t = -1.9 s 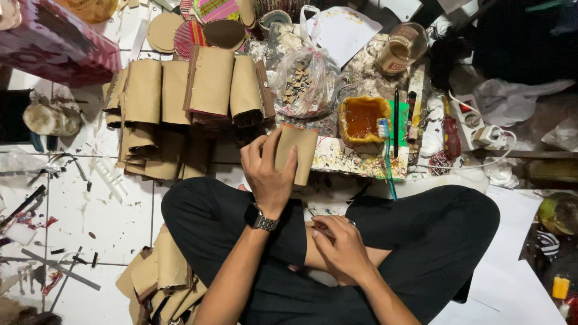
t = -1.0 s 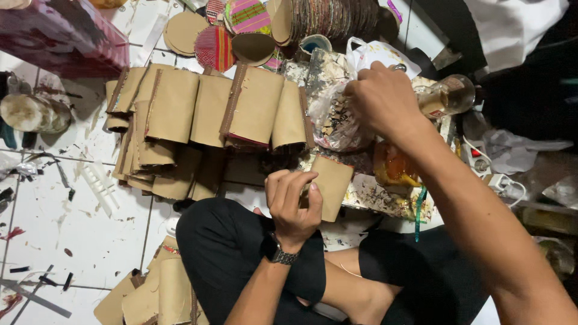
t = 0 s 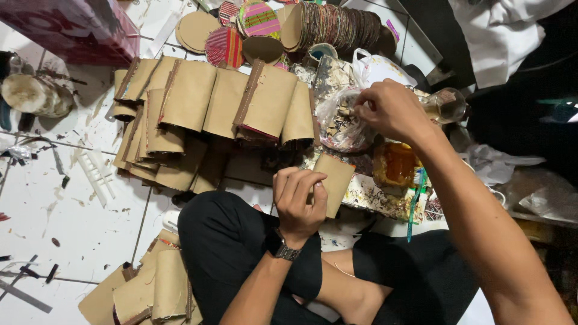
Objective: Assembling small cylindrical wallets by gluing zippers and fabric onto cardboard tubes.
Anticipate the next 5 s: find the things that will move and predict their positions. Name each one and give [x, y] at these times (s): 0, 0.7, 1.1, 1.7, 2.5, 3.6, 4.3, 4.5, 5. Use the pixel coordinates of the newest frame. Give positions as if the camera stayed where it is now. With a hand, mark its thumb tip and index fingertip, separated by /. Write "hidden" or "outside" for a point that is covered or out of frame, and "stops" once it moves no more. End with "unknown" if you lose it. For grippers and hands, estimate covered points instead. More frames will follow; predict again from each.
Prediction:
small tan tab: hidden [358, 98] [350, 219] [365, 211] [384, 201] [382, 222] [387, 229] [390, 237] [391, 243]
teal toothbrush: [415, 203] [415, 203] [415, 203] [414, 193] [434, 183] [431, 248] [420, 258] [428, 247] [427, 247]
left hand: [317, 180]/[325, 177] [316, 180]/[324, 178] [351, 224]/[349, 220] [410, 215]/[399, 212] [383, 202]/[380, 202] [379, 218]/[361, 227] [382, 221]/[371, 231] [386, 228]/[371, 238] [387, 237]/[369, 240]
right hand: [357, 113]/[359, 111] [357, 98]/[357, 100] [351, 219]/[348, 216] [416, 207]/[413, 204] [445, 205]/[439, 191] [444, 265]/[444, 254] [435, 270]/[432, 264] [442, 262]/[440, 255] [449, 266]/[446, 255]

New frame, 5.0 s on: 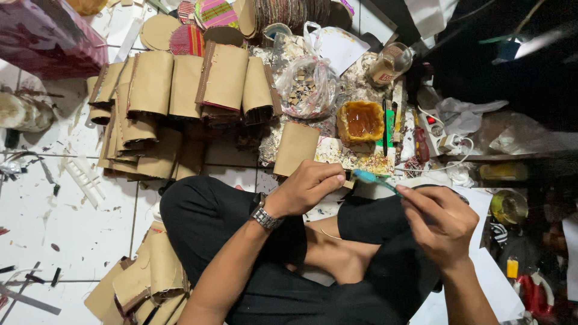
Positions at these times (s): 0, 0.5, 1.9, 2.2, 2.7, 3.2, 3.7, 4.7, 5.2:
cardboard tube with red fabric lining: [296, 148] [296, 148] [296, 148] [296, 148] [296, 148] [296, 148] [296, 148] [299, 150] [318, 171]
small tan tab: [349, 184] [348, 182] [351, 181] [353, 184] [351, 182] [333, 147] [352, 173] [326, 163] [345, 176]
teal toothbrush: [385, 184] [385, 188] [384, 197] [392, 198] [431, 162] [382, 146] stops
left hand: [343, 178]/[330, 186] [342, 176]/[326, 185] [344, 176]/[337, 190] [346, 177]/[338, 192] [343, 177]/[341, 192] [324, 145]/[336, 152] [344, 166]/[349, 183] [305, 151]/[277, 126] [318, 180]/[313, 147]
right hand: [407, 199]/[401, 188] [409, 201]/[403, 193] [405, 207]/[402, 201] [410, 209]/[406, 200] [445, 178]/[443, 165] [385, 160]/[388, 150] [357, 177]/[351, 168] [332, 164]/[329, 161] [348, 180]/[345, 175]

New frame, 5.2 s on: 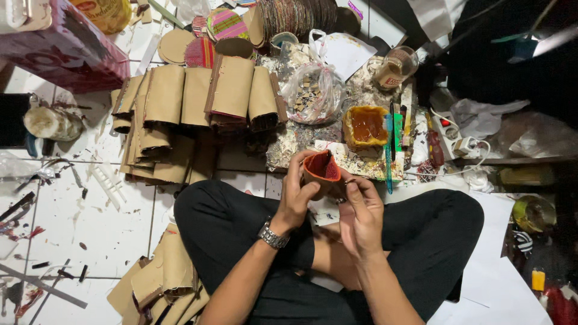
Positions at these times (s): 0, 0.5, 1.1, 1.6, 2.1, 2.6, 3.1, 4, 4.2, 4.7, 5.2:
cardboard tube with red fabric lining: [322, 176] [328, 190] [329, 197] [335, 197] [333, 198] [334, 198] [332, 200] [334, 200] [336, 198] stops
small tan tab: [349, 181] [353, 186] [339, 190] [347, 178] [345, 179] hidden hidden hidden hidden hidden hidden
left hand: [320, 184]/[316, 152] [324, 186]/[320, 153] [326, 198]/[321, 159] [331, 199]/[332, 166] [334, 194]/[335, 175] [325, 181]/[330, 181] [321, 177]/[335, 175] [326, 184]/[336, 185] [326, 182]/[341, 178] [329, 185]/[344, 181] [330, 186]/[345, 180]
right hand: [352, 184]/[349, 180] [359, 191]/[358, 184] [338, 196]/[341, 192] [349, 180]/[351, 179] [351, 177]/[351, 178] [354, 182]/[354, 181] [340, 185]/[342, 184] [342, 188]/[342, 188] [342, 188]/[343, 187] [344, 188]/[346, 187] [345, 186]/[351, 190]

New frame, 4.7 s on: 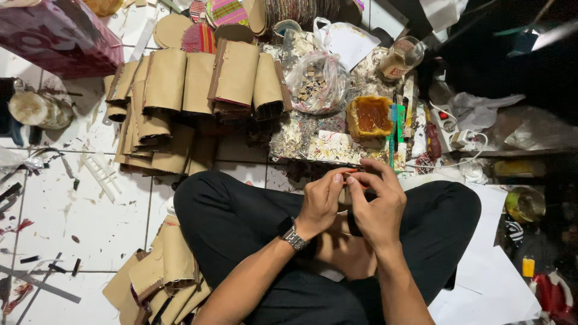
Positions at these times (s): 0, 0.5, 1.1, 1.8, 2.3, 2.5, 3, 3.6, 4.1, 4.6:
cardboard tube with red fabric lining: [346, 190] [347, 191] [358, 186] [357, 183] [353, 188] [353, 189] [353, 189] [351, 192] [350, 194] [351, 197]
left hand: [335, 175]/[351, 170] [337, 176]/[351, 170] [341, 178]/[355, 164] [356, 205]/[363, 171] [345, 191]/[353, 168] [344, 190]/[353, 167] [338, 179]/[354, 164] [339, 178]/[343, 174] [342, 180]/[347, 178] [342, 181]/[348, 179]
right hand: [351, 177]/[353, 176] [351, 176]/[358, 179] [354, 171]/[373, 172] [353, 185]/[368, 169] [349, 175]/[361, 163] [351, 175]/[362, 165] [367, 178]/[372, 165] [347, 180]/[350, 171] [353, 179]/[353, 178] [357, 181]/[358, 167]

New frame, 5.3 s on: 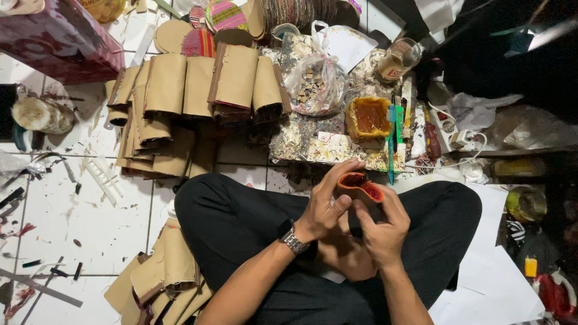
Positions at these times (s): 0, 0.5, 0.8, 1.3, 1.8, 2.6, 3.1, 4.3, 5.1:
cardboard tube with red fabric lining: [359, 196] [360, 201] [363, 211] [364, 214] [363, 216] [359, 209] [355, 211] [362, 214] [350, 190]
left hand: [348, 198]/[358, 161] [348, 191]/[358, 167] [353, 201]/[361, 177] [357, 207]/[366, 181] [360, 208]/[367, 182] [354, 208]/[363, 178] [357, 232]/[356, 194] [352, 204]/[366, 194] [338, 198]/[347, 161]
right hand: [354, 200]/[366, 186] [383, 197]/[379, 172] [361, 193]/[361, 182] [365, 195]/[362, 193] [366, 196]/[364, 195] [363, 192]/[361, 188] [357, 210]/[365, 197] [363, 197]/[364, 193] [341, 214]/[359, 176]

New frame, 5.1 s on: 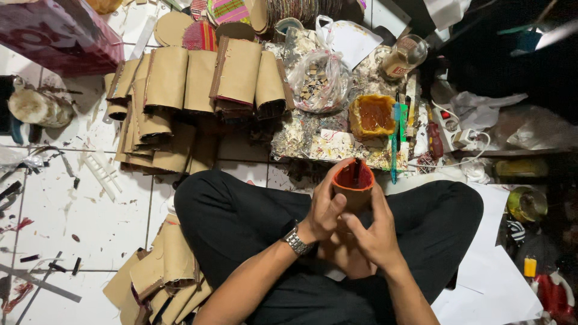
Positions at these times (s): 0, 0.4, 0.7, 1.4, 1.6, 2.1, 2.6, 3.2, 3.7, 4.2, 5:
cardboard tube with red fabric lining: [352, 188] [350, 184] [348, 181] [241, 66] [238, 75] stops
cardboard tube with dark striped lining: [179, 254] [179, 254] [179, 254] [179, 254] [179, 254] [179, 254] [168, 267] [362, 229] [370, 227] [351, 236] [372, 243]
left hand: [341, 197]/[350, 159] [348, 188]/[349, 157] [310, 169]/[328, 139] [271, 155]/[286, 147] [292, 153]/[296, 151] [217, 221]/[217, 209] [167, 283]/[151, 286] [361, 240]/[356, 216] [366, 245]/[356, 211] [336, 243]/[338, 221] [388, 264]/[383, 224]
right hand: [343, 212]/[362, 174] [354, 207]/[362, 171] [358, 194]/[363, 167] [210, 92]/[215, 51] [216, 111]/[211, 86] [326, 229]/[321, 221] [328, 238]/[325, 224] [383, 238]/[382, 212] [377, 247]/[388, 215] [391, 268]/[394, 221] [373, 260]/[389, 227]

